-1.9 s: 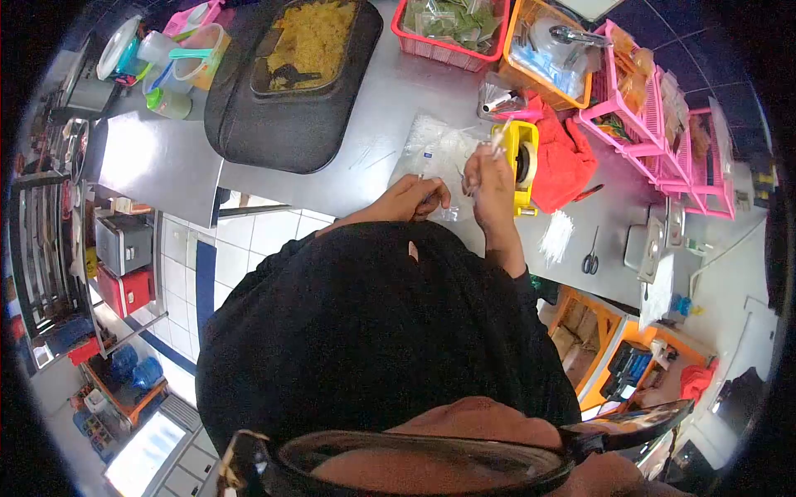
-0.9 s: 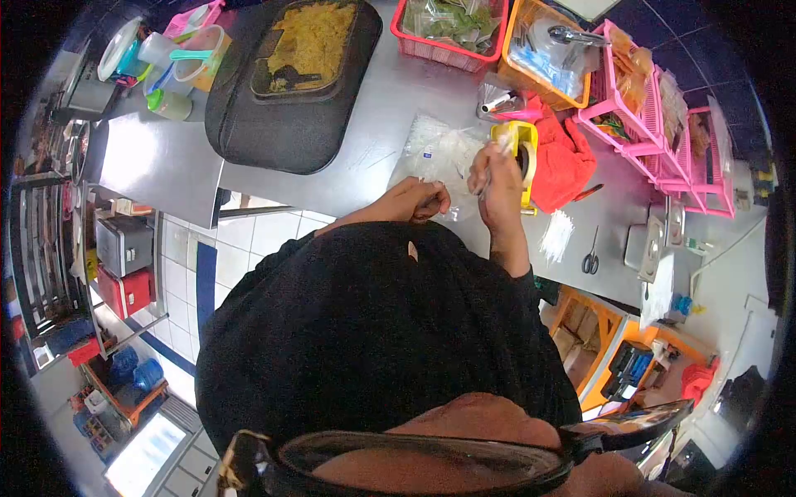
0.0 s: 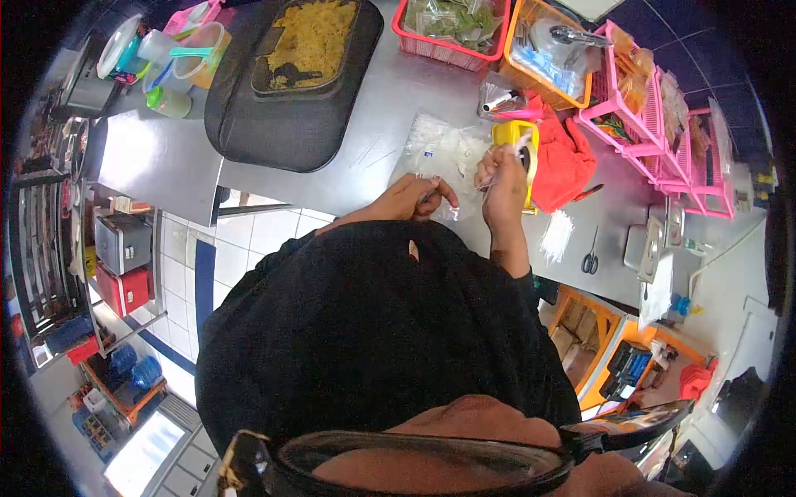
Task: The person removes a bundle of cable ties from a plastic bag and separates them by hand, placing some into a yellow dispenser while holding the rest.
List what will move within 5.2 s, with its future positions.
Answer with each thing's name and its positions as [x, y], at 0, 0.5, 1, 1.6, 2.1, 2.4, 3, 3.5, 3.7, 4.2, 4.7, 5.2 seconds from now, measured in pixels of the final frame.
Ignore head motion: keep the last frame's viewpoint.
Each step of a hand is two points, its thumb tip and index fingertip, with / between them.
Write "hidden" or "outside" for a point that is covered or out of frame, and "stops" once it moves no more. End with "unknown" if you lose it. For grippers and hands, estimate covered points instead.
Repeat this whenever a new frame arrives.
bundle of white cable ties: [507, 157] [489, 155] [472, 166] [504, 157] [464, 164] [472, 168] [475, 171] [456, 219] [453, 220] [464, 200] [490, 170] [451, 177]
small bunch of white cable ties: hidden [424, 175] [424, 172] [424, 172] hidden hidden hidden [403, 145] [390, 136] [413, 167] [415, 171] [424, 178]
left hand: [439, 180]/[452, 206] [429, 171]/[453, 182] [433, 173]/[440, 193] [428, 170]/[445, 191] [434, 181]/[442, 209] [434, 178]/[442, 207] [434, 178]/[439, 207] [413, 148]/[439, 163] [404, 144]/[429, 154] [428, 182]/[432, 179] [420, 176]/[424, 173] [443, 189]/[443, 196]
right hand: [508, 147]/[490, 157] [482, 154]/[461, 159] [449, 163]/[446, 161] [500, 148]/[490, 159] [440, 168]/[437, 174] [442, 167]/[441, 174] [447, 164]/[447, 169] [439, 181]/[441, 192] [437, 180]/[439, 194] [463, 164]/[459, 172] [491, 159]/[483, 167] [461, 164]/[450, 182]

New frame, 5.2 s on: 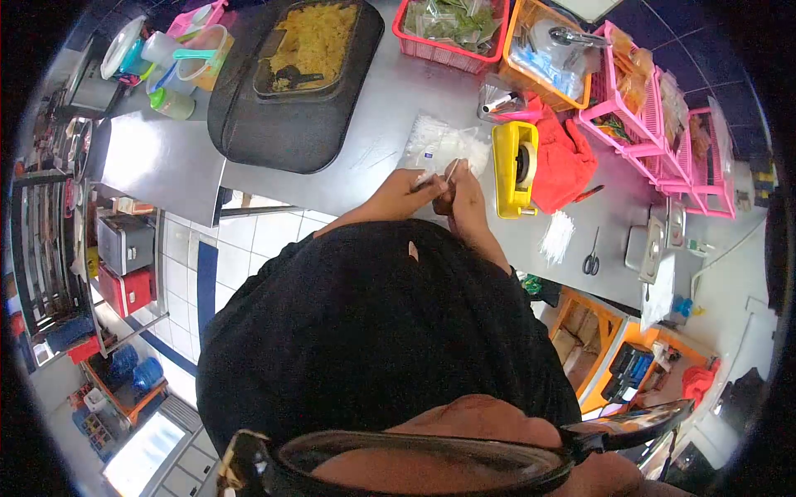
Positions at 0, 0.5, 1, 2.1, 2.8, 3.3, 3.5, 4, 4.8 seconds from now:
bundle of white cable ties: [450, 176] [443, 199] [441, 205] [432, 214] [465, 173] [490, 168] [504, 167] [471, 170] [502, 168]
small bunch of white cable ties: [423, 178] [402, 131] [426, 142] [419, 156] [422, 164] [420, 162] hidden hidden hidden
left hand: [442, 188]/[442, 196] [417, 130]/[436, 127] [440, 140]/[459, 135] [436, 156]/[448, 156] [425, 171]/[410, 186] [434, 162]/[428, 186] [436, 168]/[455, 188] [435, 182]/[441, 203] [438, 173]/[432, 196]
right hand: [460, 164]/[449, 181] [441, 169]/[438, 191] [432, 164]/[435, 189] [415, 182]/[425, 202] [430, 171]/[431, 169] [456, 155]/[457, 155] [493, 146]/[486, 148] [442, 164]/[441, 165] [492, 147]/[481, 158]

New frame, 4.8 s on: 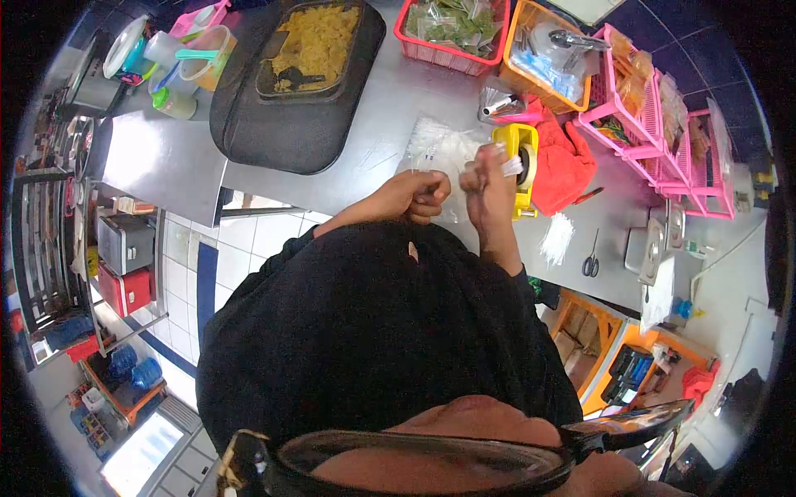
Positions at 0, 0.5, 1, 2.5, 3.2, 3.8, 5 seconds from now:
bundle of white cable ties: [502, 169] [474, 171] [490, 171] [494, 166] [504, 171] [460, 176] [461, 169]
left hand: [439, 174]/[433, 196] [440, 192]/[434, 210] [442, 196]/[439, 211] [438, 203]/[437, 217] [431, 205]/[429, 214] [416, 196]/[421, 200] [404, 157]/[404, 158]
right hand: [493, 149]/[482, 159] [444, 168]/[437, 168] [458, 158]/[451, 158] [480, 154]/[467, 163] [514, 142]/[502, 161] [428, 179]/[424, 181] [452, 157]/[443, 171]

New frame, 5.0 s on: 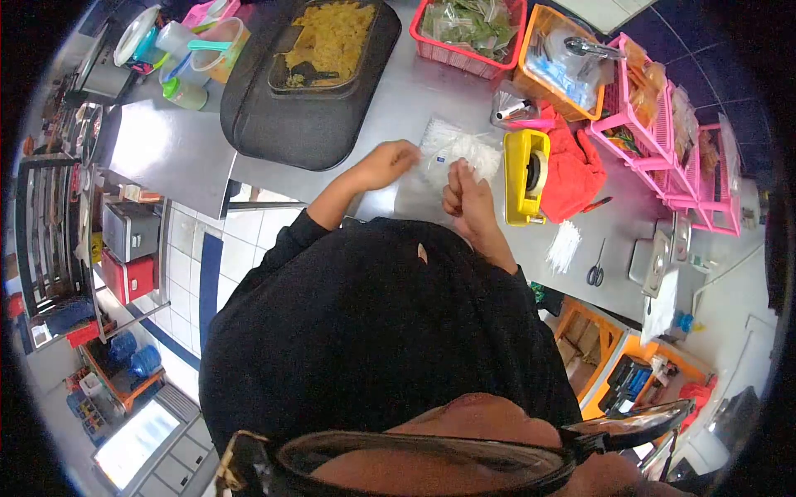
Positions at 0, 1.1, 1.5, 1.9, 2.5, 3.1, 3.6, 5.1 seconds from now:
bundle of white cable ties: [473, 174] [513, 170] [493, 154] [482, 142] [534, 131] [528, 174] [511, 161] [500, 140]
clear plastic bag of cable ties: [453, 158] [453, 158] [453, 158] [453, 158] [453, 158] [453, 158] [472, 175] [445, 171]
left hand: [415, 159]/[415, 159] [373, 168]/[372, 165] [381, 172]/[379, 169] [383, 166]/[378, 164] [394, 165]/[386, 164] [462, 163]/[459, 154] [463, 153]/[461, 149] [383, 125]/[396, 127]
right hand: [464, 161]/[455, 175] [508, 158]/[500, 162] [470, 153]/[475, 153] [458, 152]/[473, 151] [518, 120]/[514, 132] [526, 162]/[521, 178] [506, 163]/[512, 157] [494, 144]/[501, 143]

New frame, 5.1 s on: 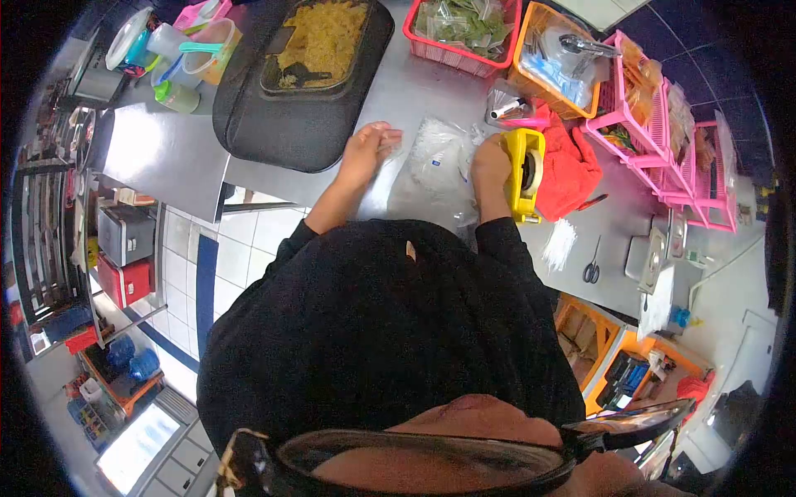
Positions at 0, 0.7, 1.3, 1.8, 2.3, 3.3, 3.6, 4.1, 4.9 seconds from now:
bundle of white cable ties: [495, 139] [496, 139] [498, 139] [509, 164] [487, 182] [559, 197] [554, 194] [556, 175] [477, 224]
clear plastic bag of cable ties: [440, 171] [434, 167] [495, 188] stops
left hand: [377, 127]/[390, 128] [386, 167]/[382, 166] [380, 165]/[378, 162] [390, 154]/[385, 155] [446, 163]/[448, 174] [463, 137]/[460, 130] [472, 123]/[472, 107] [494, 140]/[497, 114] [457, 135]/[476, 143]
right hand: [489, 143]/[496, 142] [489, 135]/[497, 132] [502, 144]/[503, 147] [496, 152]/[490, 158] [449, 165]/[446, 168] [526, 177]/[517, 186] [518, 178]/[511, 187] [509, 150]/[501, 160] [460, 162]/[458, 182]

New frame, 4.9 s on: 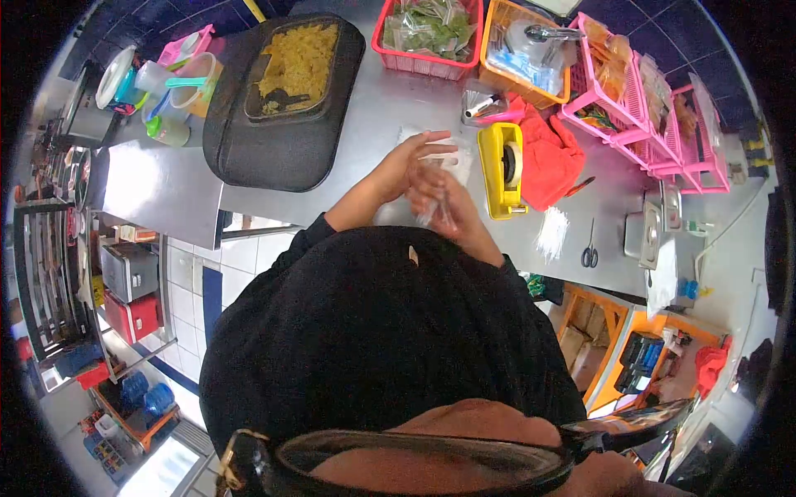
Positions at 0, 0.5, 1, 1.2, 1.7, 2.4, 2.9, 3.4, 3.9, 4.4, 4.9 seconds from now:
bundle of white cable ties: [435, 201] [416, 197] [438, 166] [427, 149] [373, 161] [350, 143] stops
clear plastic bag of cable ties: [445, 159] [445, 159] [445, 159] [445, 159] [445, 159] [426, 176] [425, 181] [431, 184] [441, 185] [445, 198] [445, 198]
small bunch of white cable ties: hidden hidden hidden hidden hidden hidden hidden hidden [462, 167] [483, 158] [473, 145]
left hand: [429, 135]/[450, 142] [442, 169]/[451, 194] [406, 131]/[456, 143] [402, 133]/[439, 133] [389, 141]/[407, 155] [354, 152]/[346, 142] [383, 166]/[366, 145] [419, 186]/[413, 164] [435, 189]/[440, 170] [473, 183]/[482, 143] [472, 162]/[475, 156]
right hand: [435, 161]/[435, 179] [394, 195]/[403, 204] [424, 154]/[421, 160] [417, 156]/[417, 161] [389, 191]/[388, 166] [457, 182]/[458, 174] [440, 184]/[446, 173] [448, 177]/[453, 172] [457, 173]/[464, 166] [477, 160]/[474, 157] [497, 158]/[492, 151]

